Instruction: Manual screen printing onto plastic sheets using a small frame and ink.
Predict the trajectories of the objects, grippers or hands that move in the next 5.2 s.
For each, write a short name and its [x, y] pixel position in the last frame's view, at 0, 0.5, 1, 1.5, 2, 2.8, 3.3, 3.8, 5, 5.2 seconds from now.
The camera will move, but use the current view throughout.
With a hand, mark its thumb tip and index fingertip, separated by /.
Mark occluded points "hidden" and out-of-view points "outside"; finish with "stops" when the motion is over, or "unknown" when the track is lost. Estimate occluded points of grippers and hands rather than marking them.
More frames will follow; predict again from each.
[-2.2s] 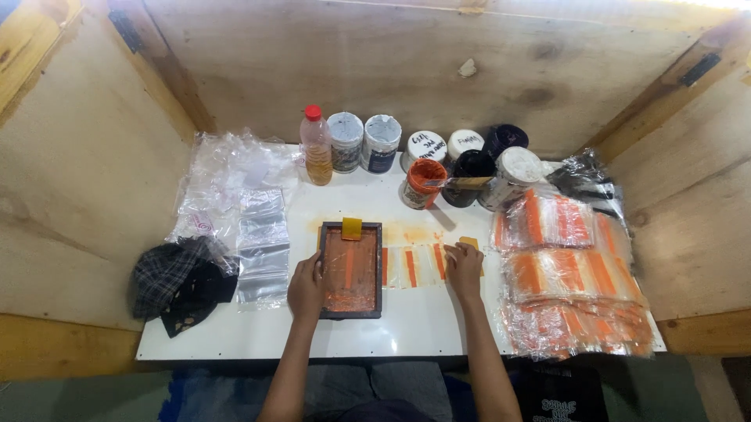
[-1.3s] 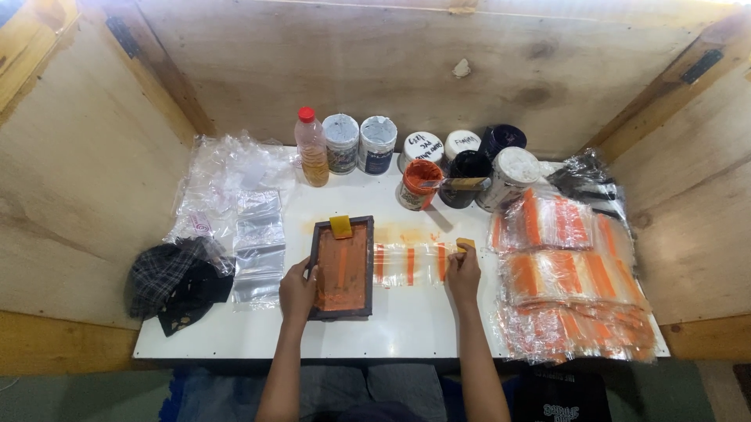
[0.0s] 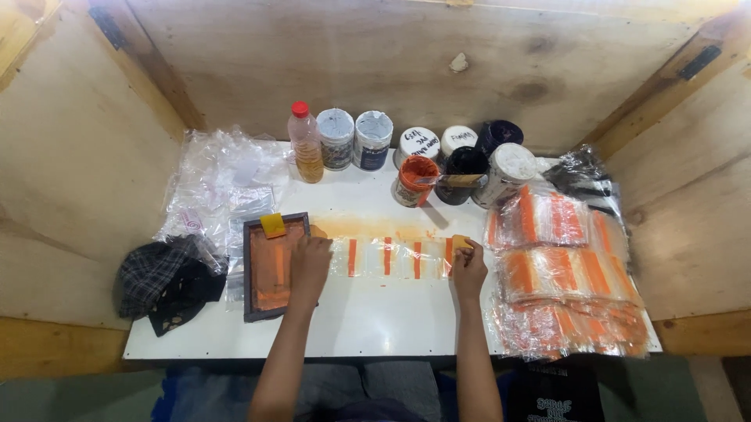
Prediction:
small screen printing frame: [273, 267] [273, 267] [273, 267] [273, 267] [273, 267] [273, 267] [273, 267] [288, 262] [453, 253] [466, 253]
orange-striped plastic sheet: [387, 257] [400, 255] [469, 247] [578, 265] [582, 271] [561, 272] stops
left hand: [330, 253]/[330, 245] [345, 251]/[347, 252] [401, 248]/[398, 242] [503, 268]/[505, 252] [517, 275]/[516, 260] [468, 277]/[470, 268] [282, 268]/[270, 257] [263, 282]/[252, 275] [433, 271]/[424, 259] [444, 270]/[432, 256]
right hand: [460, 251]/[467, 240] [463, 252]/[469, 241] [547, 245]/[562, 232] [665, 263]/[678, 248] [657, 261]/[666, 249] [647, 268]/[643, 258] [475, 249]/[468, 238] [470, 252]/[466, 244] [491, 253]/[489, 242] [465, 250]/[460, 243]

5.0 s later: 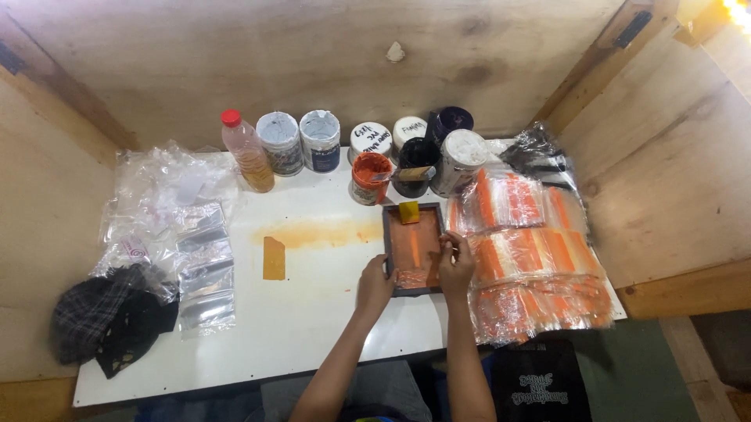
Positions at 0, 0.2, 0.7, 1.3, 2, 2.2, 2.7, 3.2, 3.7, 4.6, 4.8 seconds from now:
clear plastic sheet: [205, 267] [205, 267] [205, 267] [205, 267] [188, 267] [247, 270] [325, 283] [302, 293] [289, 296] [289, 278] [287, 282]
left hand: [395, 270]/[386, 258] [406, 267]/[394, 254] [287, 267]/[279, 259] [206, 304]/[182, 299] [215, 288]/[213, 287] [269, 282]/[265, 284] [353, 294]/[342, 287] [278, 265]/[270, 261] [232, 274]/[243, 264] [235, 277]/[234, 281] [223, 281]/[222, 281]
right hand: [450, 244]/[447, 234] [424, 245]/[417, 239] [349, 277]/[341, 271] [353, 273]/[346, 268] [354, 274]/[348, 268] [354, 273]/[348, 265] [339, 300]/[338, 287] [336, 296]/[338, 293] [344, 284]/[346, 281] [352, 278]/[355, 259] [354, 275]/[360, 257]

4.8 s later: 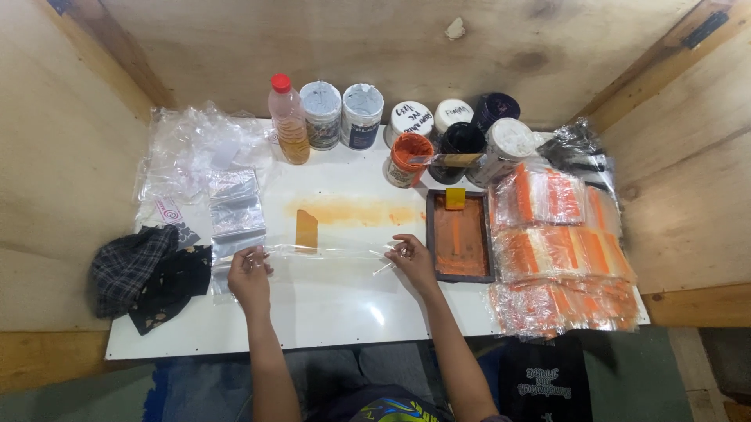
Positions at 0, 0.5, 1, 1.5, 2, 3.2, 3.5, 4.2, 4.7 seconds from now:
clear plastic sheet: [330, 257] [337, 258] [347, 253] [349, 253] stops
left hand: [260, 250]/[259, 250] [270, 250]/[270, 248] [284, 255]/[285, 246] [289, 255]/[279, 239] [320, 251]/[307, 236] [317, 249]/[307, 233] [309, 254]/[304, 235] [427, 247]/[419, 234] [441, 250]/[432, 241]
right hand: [386, 256]/[393, 238] [402, 245]/[404, 225] [414, 236]/[410, 210] [413, 235]/[413, 213] [392, 247]/[391, 238] [400, 254]/[400, 239] [407, 255]/[402, 237] [446, 267]/[443, 250] [501, 270]/[502, 255]

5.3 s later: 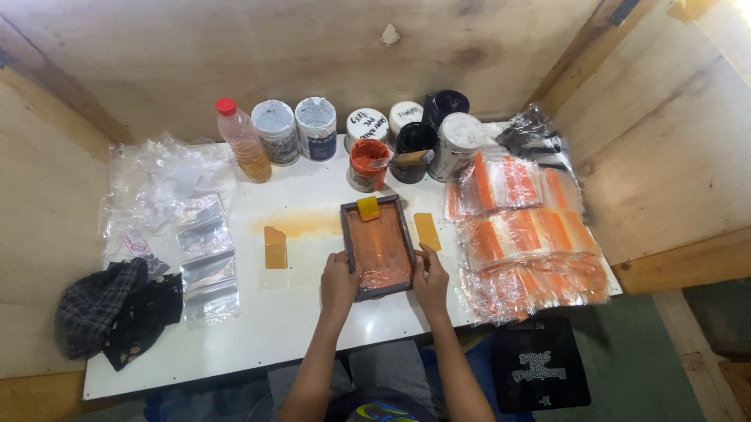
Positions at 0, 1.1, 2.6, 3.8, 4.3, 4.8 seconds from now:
wooden-handled ink spatula: [402, 159] [402, 159] [384, 138] [413, 175] [417, 177] [428, 179]
left hand: [356, 266]/[348, 256] [356, 271]/[349, 256] [350, 289]/[348, 262] stops
right hand: [420, 259]/[421, 244] [420, 264]/[419, 252] [381, 128]/[394, 117] [431, 194]/[437, 183] [441, 203]/[449, 193] [459, 209]/[470, 203]

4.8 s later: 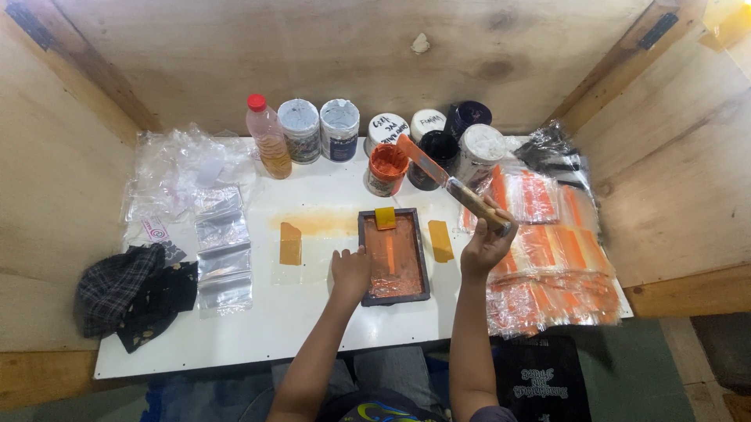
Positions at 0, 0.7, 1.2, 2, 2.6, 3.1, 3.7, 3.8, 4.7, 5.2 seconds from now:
wooden-handled ink spatula: [452, 185] [453, 186] [452, 187] [467, 193] [466, 239] [453, 243] [467, 241] stops
right hand: [484, 218]/[496, 212] [488, 219]/[503, 214] [490, 222]/[504, 219] [515, 238]/[521, 234] [519, 261]/[528, 256] [496, 254]/[506, 242] [515, 257]/[527, 246] [516, 258]/[527, 247] [508, 264]/[523, 251] [511, 267]/[523, 254]

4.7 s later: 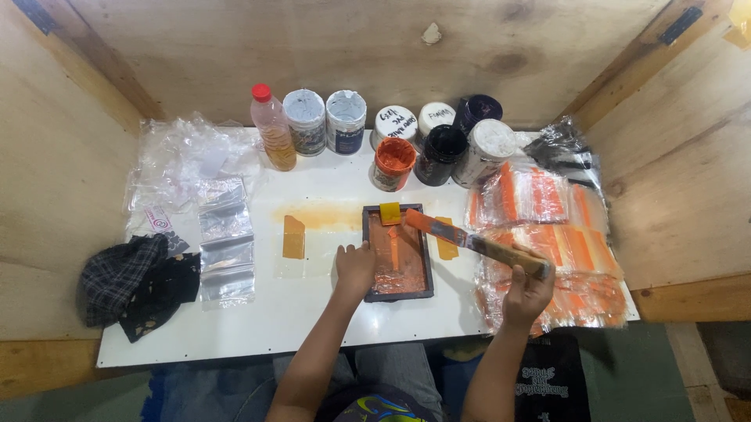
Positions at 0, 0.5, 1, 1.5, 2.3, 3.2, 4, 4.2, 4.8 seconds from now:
yellow squeegee: [391, 213] [391, 213] [391, 213] [391, 213] [391, 213] [391, 213] [388, 213] [389, 219] [395, 265]
wooden-handled ink spatula: [474, 243] [471, 244] [447, 249] [471, 248] [486, 236] [423, 157] [432, 154] stops
right hand: [516, 265]/[531, 252] [519, 268]/[531, 255] [477, 264]/[487, 253] [511, 274]/[527, 262] [546, 266]/[557, 258] [434, 157]/[448, 144] [392, 211]/[385, 202] [396, 222]/[391, 216] [401, 274]/[395, 267]

